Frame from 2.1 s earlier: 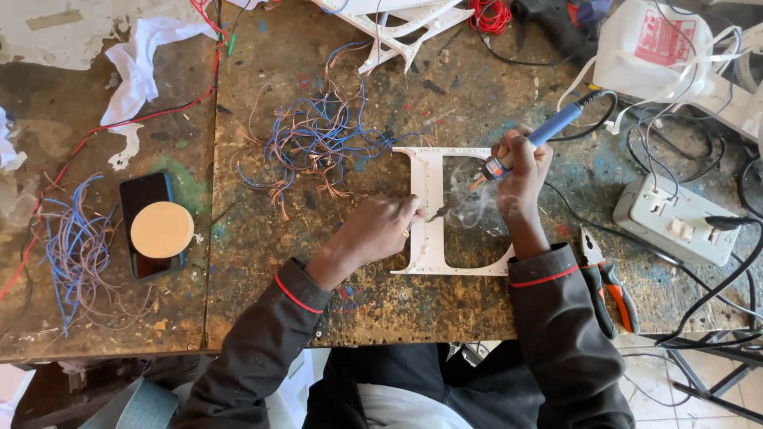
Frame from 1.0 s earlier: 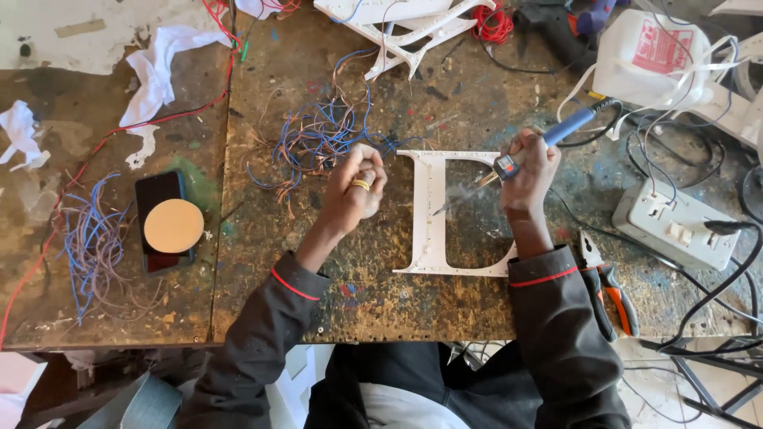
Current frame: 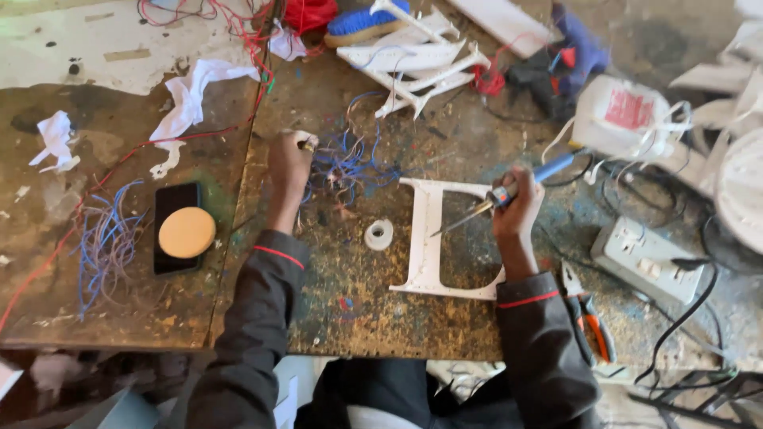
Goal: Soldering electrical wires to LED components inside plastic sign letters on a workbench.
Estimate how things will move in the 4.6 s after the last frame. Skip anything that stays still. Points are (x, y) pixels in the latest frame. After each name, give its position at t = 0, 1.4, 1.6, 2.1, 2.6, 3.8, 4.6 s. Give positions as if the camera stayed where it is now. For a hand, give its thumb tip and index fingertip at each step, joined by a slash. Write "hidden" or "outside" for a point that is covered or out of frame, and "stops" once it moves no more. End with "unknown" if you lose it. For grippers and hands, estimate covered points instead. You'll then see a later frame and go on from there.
blue soldering iron: (509, 191) (443, 142) (430, 150) (439, 156) (427, 166) (421, 166) (500, 165)
short blue wire: hidden (369, 229) (378, 238) (385, 236) (382, 241) (368, 233) (389, 247)
left hand: (315, 141)/(314, 136) (391, 167)/(400, 190) (399, 177)/(403, 198) (400, 172)/(412, 198) (408, 209)/(419, 211) (393, 210)/(391, 203) (385, 255)/(395, 265)
right hand: (515, 168)/(508, 185) (429, 165)/(445, 154) (410, 181)/(433, 163) (418, 177)/(440, 173) (409, 189)/(432, 179) (402, 183)/(414, 178) (515, 146)/(500, 158)

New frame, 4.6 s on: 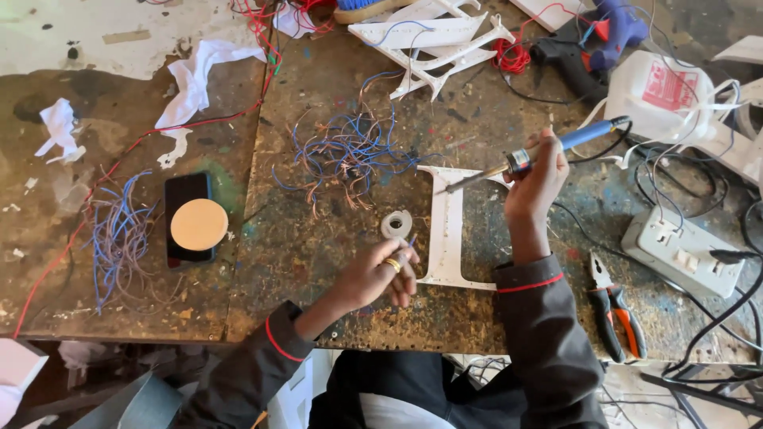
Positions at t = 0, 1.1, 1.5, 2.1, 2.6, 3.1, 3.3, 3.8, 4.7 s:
blue soldering iron: (531, 154) (511, 162) (505, 164) (506, 164) (510, 163) (529, 157) (531, 157) (548, 155) (532, 165)
white plastic letter D: (451, 229) (451, 229) (451, 229) (451, 229) (451, 229) (451, 229) (451, 229) (451, 229) (459, 245)
small solder spool: (397, 224) (397, 224) (397, 224) (397, 224) (397, 224) (398, 214) (396, 203) stops
short blue wire: (410, 243) (399, 247) (399, 246) (399, 244) (400, 245) (373, 284) (371, 282) (388, 274) (420, 259)
left hand: (407, 251)/(416, 262) (414, 244)/(416, 248) (414, 243)/(416, 247) (413, 242)/(415, 244) (413, 245)/(412, 247) (401, 234)/(396, 246) (397, 222)/(388, 236) (464, 300)/(451, 300) (422, 268)/(423, 260)
right hand: (548, 133)/(530, 146) (520, 138)/(507, 158) (510, 140)/(499, 161) (512, 140)/(500, 161) (517, 142)/(513, 155) (539, 135)/(526, 150) (544, 135)/(535, 149) (555, 136)/(549, 144) (533, 142)/(523, 159)

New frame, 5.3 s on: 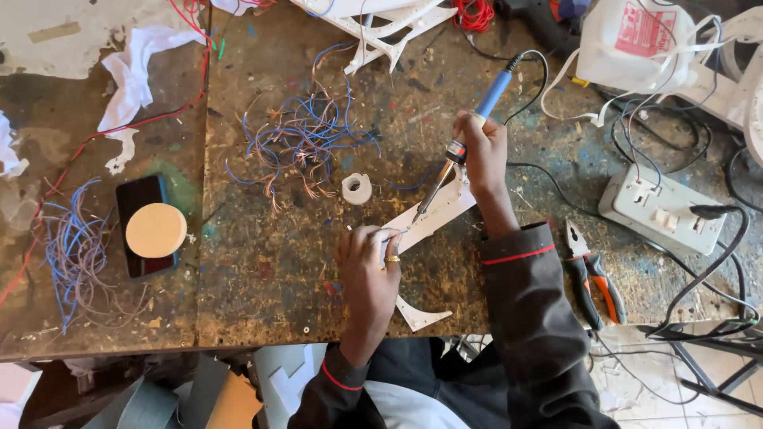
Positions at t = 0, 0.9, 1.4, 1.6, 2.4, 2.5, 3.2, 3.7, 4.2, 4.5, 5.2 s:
blue soldering iron: (465, 137) (455, 143) (457, 142) (457, 142) (458, 142) (461, 141) (465, 140) (465, 138) (465, 139) (465, 139) (485, 132)
right hand: (462, 116)/(458, 135) (448, 121)/(447, 143) (450, 121)/(448, 142) (450, 121)/(448, 142) (453, 122)/(452, 142) (456, 119)/(454, 139) (460, 117)/(457, 137) (461, 116)/(457, 137) (461, 115)/(457, 137) (461, 115)/(459, 137) (486, 107)/(479, 125)

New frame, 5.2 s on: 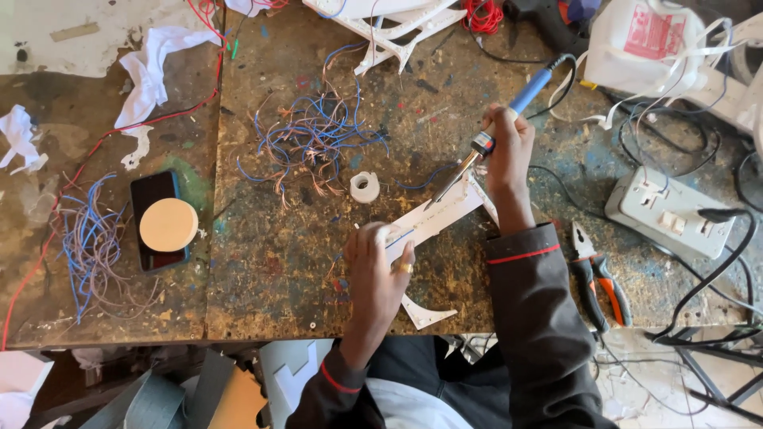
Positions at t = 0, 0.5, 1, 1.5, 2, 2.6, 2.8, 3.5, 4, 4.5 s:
blue soldering iron: (494, 132) (509, 126) (502, 128) (506, 117) (460, 109) (422, 141) (419, 144) (401, 153) (398, 153) (449, 127)
short blue wire: (391, 243) (372, 252) stops
short brown wire: hidden hidden hidden hidden (293, 196) (337, 205) (342, 217) (354, 219) (355, 210) (351, 215)
left hand: (409, 244)/(397, 235) (291, 153)/(284, 148) (299, 143)/(313, 127) (323, 139)/(321, 138) (317, 131)/(327, 131) (390, 185)/(399, 192) (388, 196)/(404, 201) (380, 213)/(377, 208) (375, 211)/(377, 210) (360, 196)/(358, 190)
right hand: (494, 108)/(487, 126) (514, 102)/(500, 120) (507, 102)/(494, 122) (527, 94)/(500, 109) (445, 130)/(455, 123) (404, 174)/(425, 157) (399, 177)/(421, 161) (383, 185)/(404, 168) (377, 184)/(397, 169) (449, 122)/(439, 124)

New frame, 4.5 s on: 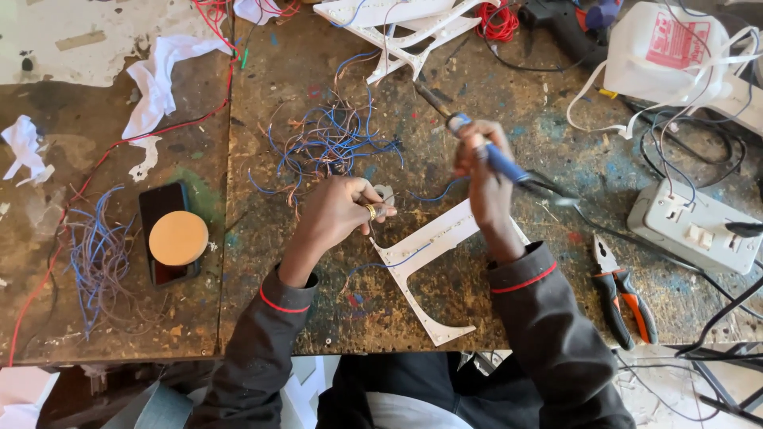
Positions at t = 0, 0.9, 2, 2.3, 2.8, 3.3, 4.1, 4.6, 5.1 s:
blue soldering iron: (473, 138) (504, 148) (503, 147) (502, 148) (501, 147) (502, 147) (509, 156) (495, 162) (493, 162)
short brown wire: (371, 229) (371, 235) (373, 234) (373, 234) (373, 235) (373, 235) (406, 271) stops
left hand: (381, 210)/(378, 203) (386, 216)/(387, 208) (386, 217)/(388, 211) (387, 217)/(389, 210) (387, 215)/(390, 210) (388, 213)/(393, 209) (410, 251)/(408, 254) (416, 252)/(411, 255) (417, 252)/(412, 255)
right hand: (475, 134)/(463, 136) (514, 124)/(492, 149) (511, 122)/(491, 146) (509, 123)/(489, 148) (509, 121)/(492, 148) (509, 121)/(490, 145) (506, 129)/(495, 157) (483, 138)/(476, 166) (482, 135)/(475, 165)

